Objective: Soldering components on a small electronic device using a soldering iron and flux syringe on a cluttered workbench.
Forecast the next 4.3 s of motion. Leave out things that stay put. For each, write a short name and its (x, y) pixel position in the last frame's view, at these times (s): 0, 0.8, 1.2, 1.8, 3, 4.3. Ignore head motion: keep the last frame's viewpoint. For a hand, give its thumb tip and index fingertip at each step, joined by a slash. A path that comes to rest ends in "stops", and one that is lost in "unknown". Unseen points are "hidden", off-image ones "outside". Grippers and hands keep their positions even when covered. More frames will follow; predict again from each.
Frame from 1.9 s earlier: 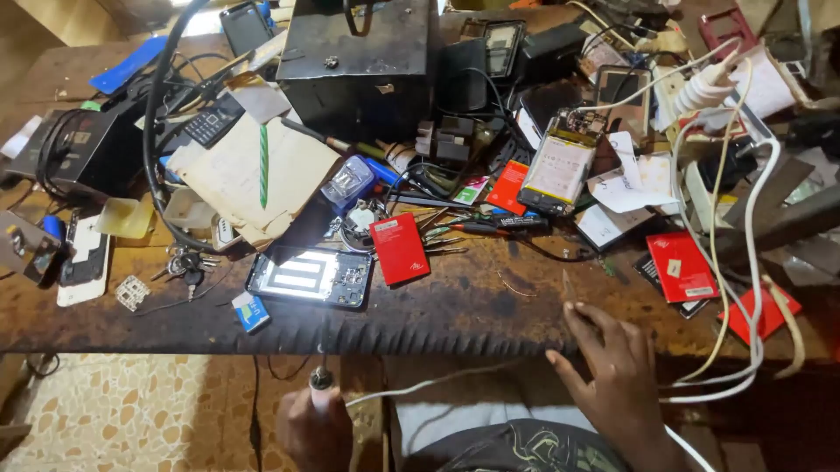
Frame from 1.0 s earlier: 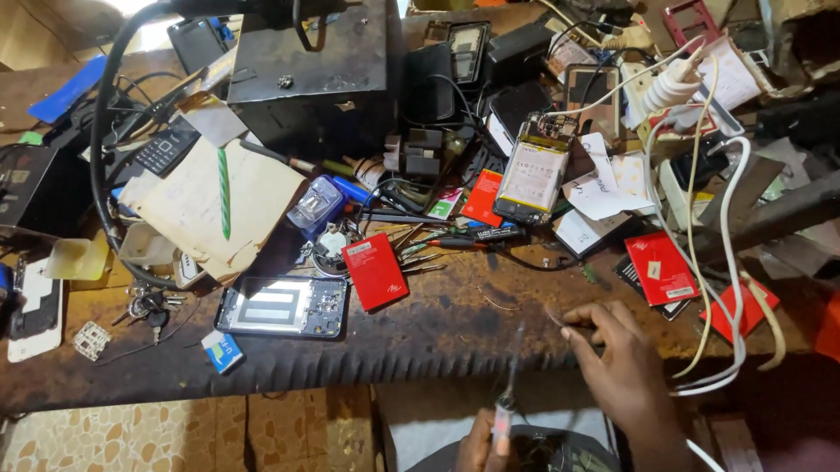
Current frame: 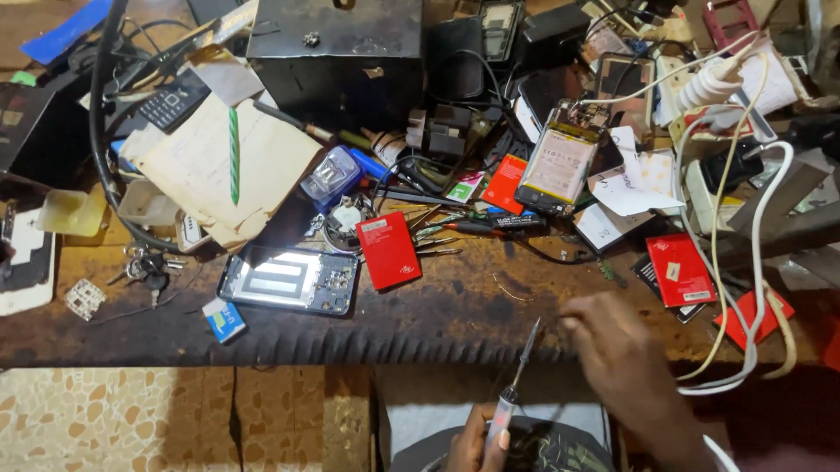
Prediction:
soldering iron with translucent handle: (508, 393) (511, 399) (507, 397) (500, 403) (502, 391) (649, 288)
left hand: (509, 421)/(512, 428) (515, 430)/(509, 434) (502, 418)/(496, 437) (492, 415)/(484, 446) (490, 414)/(489, 428) (693, 321)/(687, 294)
right hand: (570, 327)/(564, 315) (563, 333)/(559, 327) (560, 337)/(558, 331) (552, 343)/(554, 341) (573, 341)/(572, 341) unknown

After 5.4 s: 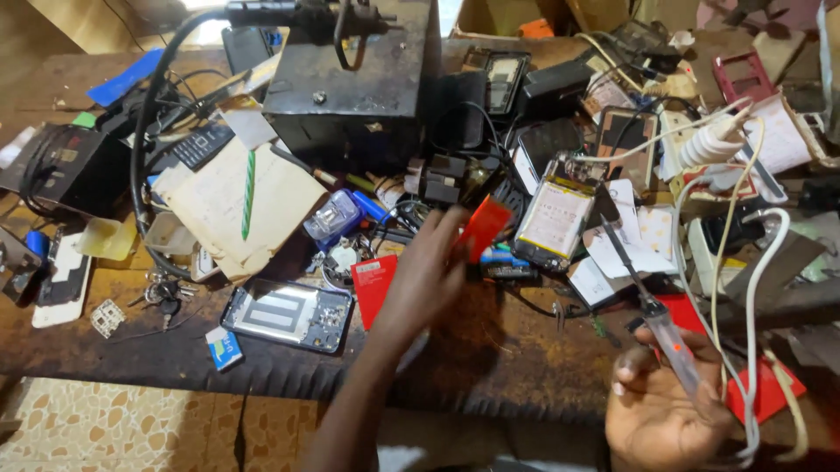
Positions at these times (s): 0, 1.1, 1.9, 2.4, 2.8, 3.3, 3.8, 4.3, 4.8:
soldering iron with translucent handle: (651, 307) (640, 301) (536, 330) (521, 329) (525, 338) (520, 337) (520, 333) stops
small orange-red phone battery: (484, 227) hidden (486, 370) (484, 370) (483, 374) (481, 373) stops
left hand: (464, 250)/(470, 239) outside/(520, 461) (454, 381)/(473, 360) (419, 348)/(425, 323) (469, 343)/(469, 320) (423, 299)/(426, 303) (423, 336)/(426, 318) (450, 391)/(438, 372) (450, 379)/(454, 353)
right hand: (705, 390)/(682, 341) (695, 370)/(670, 324) (512, 398)/(542, 380) (501, 384)/(523, 376) (501, 390)/(523, 380) (501, 388)/(523, 380) (498, 385)/(519, 378) stops

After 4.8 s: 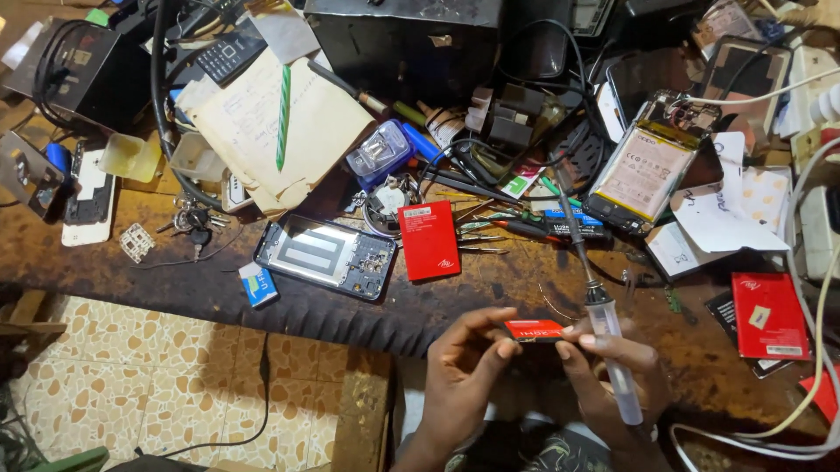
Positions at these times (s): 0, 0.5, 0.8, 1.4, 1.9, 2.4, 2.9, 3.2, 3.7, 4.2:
soldering iron with translucent handle: (597, 295) (597, 293) (598, 298) (591, 307) (578, 300) (580, 295) (578, 294) (577, 297) (565, 296) (566, 298)
short thin copper wire: hidden (496, 323) (500, 318) (537, 301) (536, 306) (529, 332) hidden hidden hidden hidden
left hand: (511, 344)/(513, 314) (493, 342)/(476, 323) (494, 334)/(476, 320) (521, 317)/(498, 316) (521, 320)/(501, 319) (517, 342)/(489, 348) (532, 373)/(499, 373) (523, 354)/(501, 355) (518, 338)/(489, 336) (520, 333)/(489, 332)
right hand: (563, 352)/(591, 344) (563, 346)/(592, 344) (563, 349)/(589, 348) (545, 353)/(582, 354) (546, 338)/(572, 345) (542, 337)/(573, 341) (544, 341)/(572, 342) (542, 340)/(569, 345) stops

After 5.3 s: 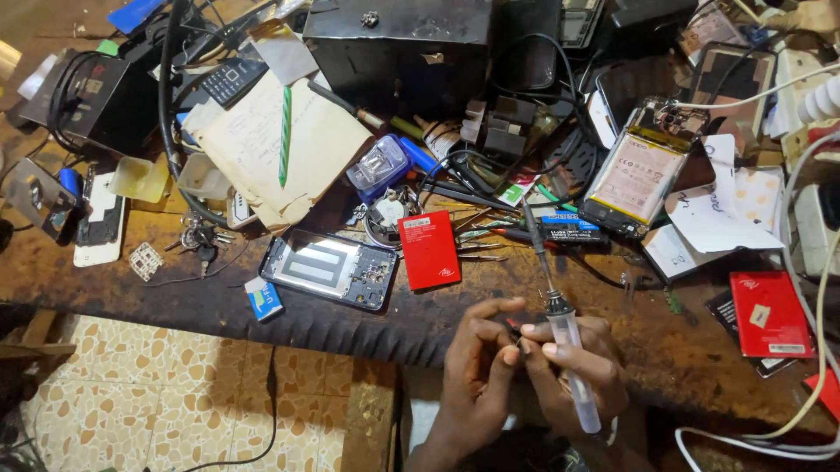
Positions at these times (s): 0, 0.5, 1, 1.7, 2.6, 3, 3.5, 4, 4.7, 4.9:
soldering iron with translucent handle: (558, 307) (633, 312) (663, 305) (586, 242) (596, 239) (628, 258) (606, 280) (639, 291) (723, 371) (727, 366)
small orange-red phone battery: (516, 329) (542, 330) (557, 309) (556, 296) (555, 292) (561, 284) (548, 301) (558, 296) (569, 287) (570, 283)
left hand: (512, 347)/(513, 352) (513, 333)/(518, 343) (532, 292)/(540, 305) (541, 285)/(539, 300) (541, 285)/(536, 297) (537, 268)/(544, 286) (535, 275)/(543, 291) (535, 271)/(552, 285) (541, 271)/(543, 286) (543, 270)/(545, 285)
right hand: (528, 344)/(554, 350) (646, 369)/(626, 343) (670, 335)/(635, 332) (569, 300)/(595, 287) (573, 295)/(599, 282) (588, 340)/(633, 292) (555, 330)/(601, 309) (632, 337)/(624, 327) (748, 356)/(712, 385) (747, 353)/(717, 384)

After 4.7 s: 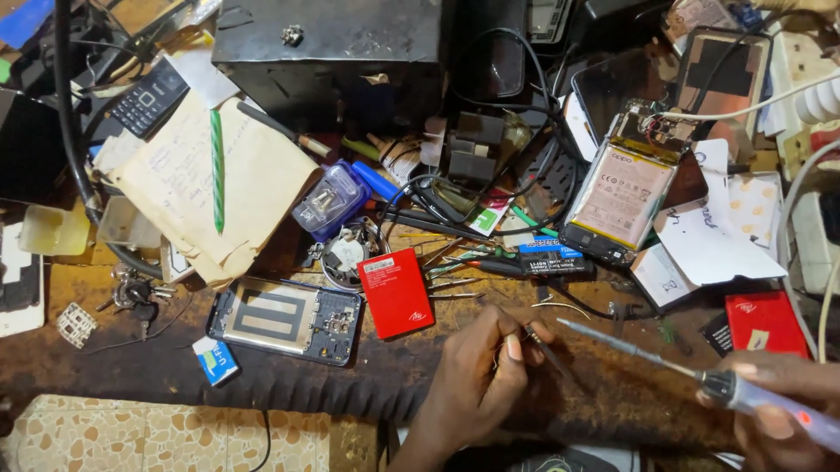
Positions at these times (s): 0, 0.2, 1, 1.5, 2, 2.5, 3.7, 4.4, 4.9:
soldering iron with translucent handle: (717, 384) (722, 383) (700, 379) (701, 379) (704, 376) (709, 379) (714, 380) stops
right hand: (742, 369)/(706, 398) (742, 368)/(712, 402) (748, 389)/(733, 358) (743, 387)/(729, 349) (742, 384)/(737, 349) (748, 386)/(740, 350) (748, 391)/(730, 356) (743, 398)/(727, 370) (739, 390)/(725, 376)

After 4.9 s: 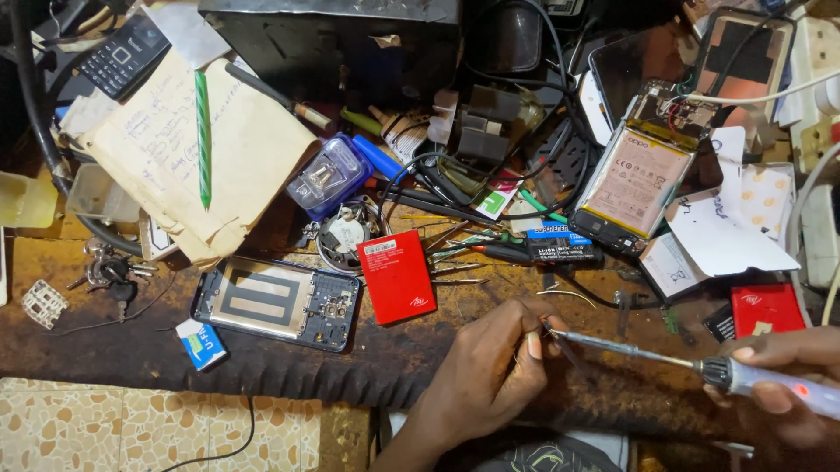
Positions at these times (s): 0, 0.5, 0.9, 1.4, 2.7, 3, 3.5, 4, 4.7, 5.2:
soldering iron with translucent handle: (717, 372) (733, 374) (728, 377) (718, 386) (722, 380) (723, 378) (690, 365) (617, 345) (634, 335) (636, 335)
short thin copper wire: (541, 330) (539, 329) (540, 331) (541, 332) (539, 334) (538, 334) (538, 334) (534, 335) (516, 333) (505, 332)
left hand: (539, 338)/(538, 348) (536, 337)/(545, 343) (539, 337)/(545, 343) (540, 339)/(547, 345) (537, 341)/(541, 349) (537, 340)/(536, 351) (535, 339)/(540, 347) (533, 344)/(549, 334) (508, 339)/(514, 347) (453, 318)/(445, 298)
right hand: (739, 382)/(724, 368) (754, 358)/(731, 394) (752, 362)/(720, 392) (746, 369)/(718, 401) (740, 365)/(718, 405) (742, 361)/(720, 394) (730, 367)/(679, 370) (573, 372)/(610, 370) (570, 357)/(623, 366) (574, 362)/(621, 367)

